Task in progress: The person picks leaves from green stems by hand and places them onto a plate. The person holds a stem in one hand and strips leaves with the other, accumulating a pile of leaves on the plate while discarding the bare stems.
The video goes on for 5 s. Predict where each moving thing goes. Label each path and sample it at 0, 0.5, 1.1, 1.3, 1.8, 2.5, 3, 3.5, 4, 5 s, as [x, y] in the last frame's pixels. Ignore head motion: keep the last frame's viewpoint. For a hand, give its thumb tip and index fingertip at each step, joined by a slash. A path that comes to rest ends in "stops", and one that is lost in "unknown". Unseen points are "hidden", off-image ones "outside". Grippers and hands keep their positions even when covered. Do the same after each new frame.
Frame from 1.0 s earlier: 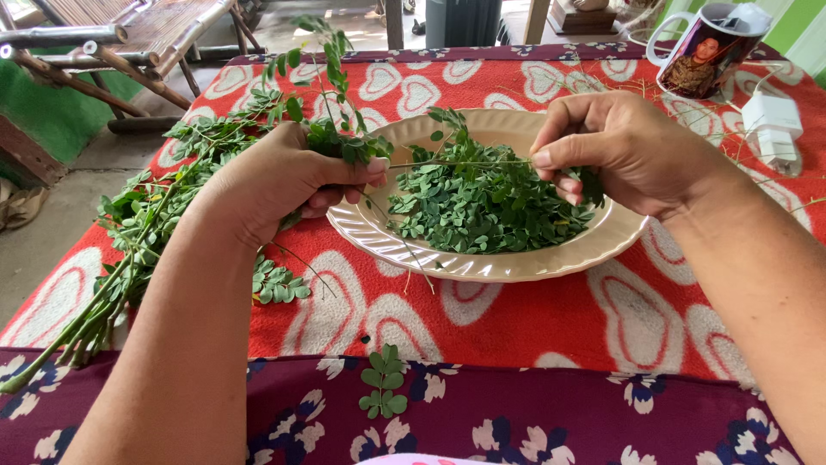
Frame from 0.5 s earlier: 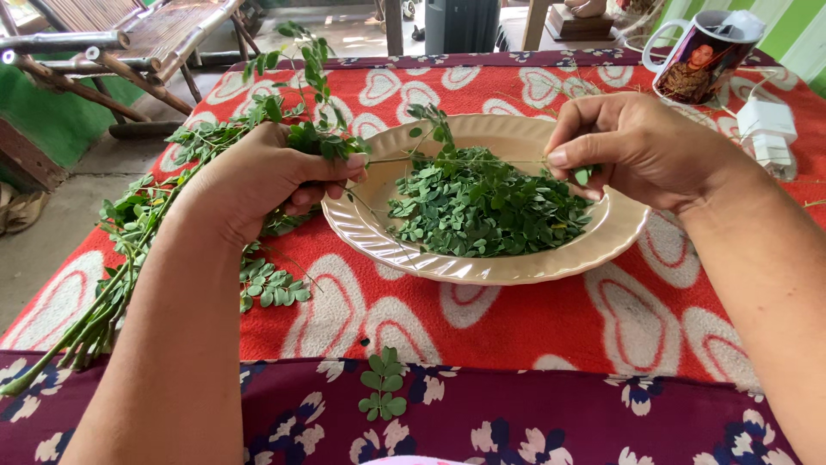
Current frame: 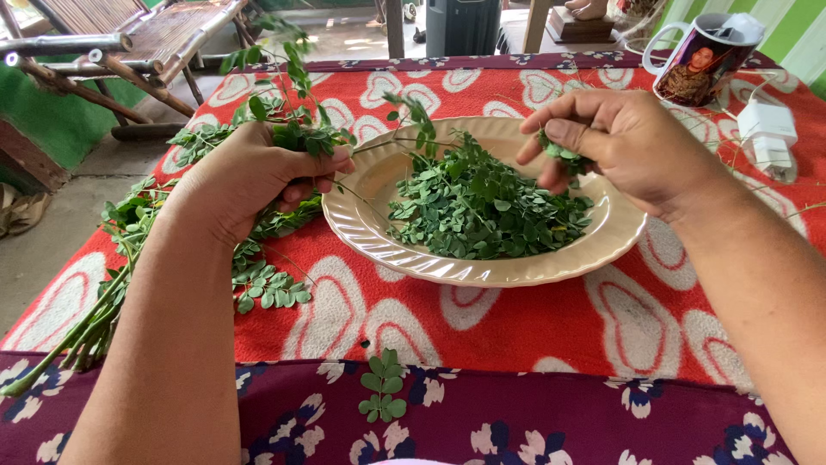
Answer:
leafy green moringa sprig: [314, 137] [351, 142] [387, 157] [375, 153] [356, 144] [294, 131] [307, 154] [303, 161] [302, 149] [340, 180]
left hand: [341, 159]/[329, 165] [389, 170]/[369, 179] [422, 193]/[399, 196] [409, 190]/[386, 200] [387, 176]/[379, 178] [317, 161]/[303, 161] [323, 193]/[298, 202] [327, 200]/[295, 218] [320, 184]/[290, 201] [349, 217]/[344, 218]
right hand: [550, 132]/[530, 132] [522, 118]/[514, 108] [489, 164]/[484, 163] [502, 154]/[498, 151] [517, 142]/[515, 138] [537, 142]/[519, 142] [463, 199]/[456, 191] [496, 177]/[494, 164] [517, 156]/[516, 145] [502, 194]/[510, 212]

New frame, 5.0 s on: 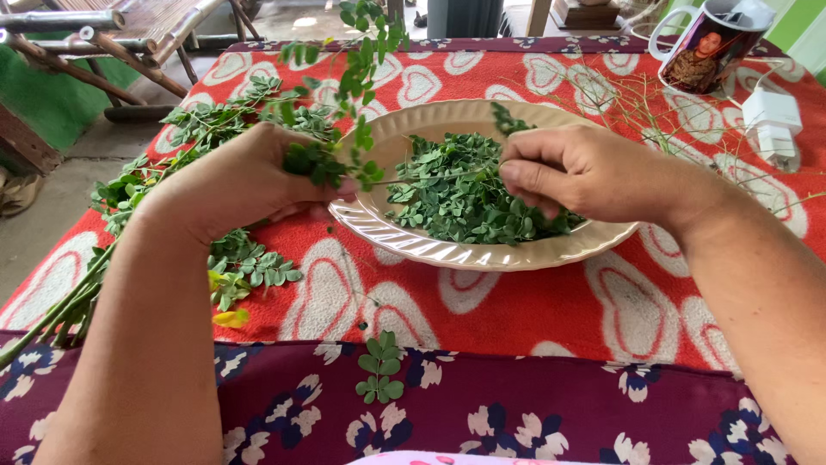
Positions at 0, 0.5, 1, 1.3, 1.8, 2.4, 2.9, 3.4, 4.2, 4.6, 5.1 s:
leafy green moringa sprig: [338, 158] [301, 146] [307, 131] [292, 125] [301, 139] [293, 147] [299, 152] [303, 156] [300, 160] [322, 152] [327, 145]
left hand: [348, 196]/[342, 198] [319, 184]/[298, 193] [322, 168]/[319, 155] [317, 159]/[308, 156] [319, 172]/[311, 172] [303, 186]/[299, 185] [311, 189]/[285, 182] [314, 195]/[308, 200] [312, 197]/[300, 198] [340, 186]/[322, 199] [347, 179]/[331, 191]
right hand: [504, 175]/[512, 194] [518, 161]/[517, 158] [477, 175]/[465, 156] [498, 146]/[492, 136] [529, 140]/[528, 135] [532, 158]/[527, 158] [543, 158]/[541, 157] [545, 168]/[541, 165] [574, 142]/[574, 142] [552, 154]/[540, 155] [507, 187]/[502, 177]

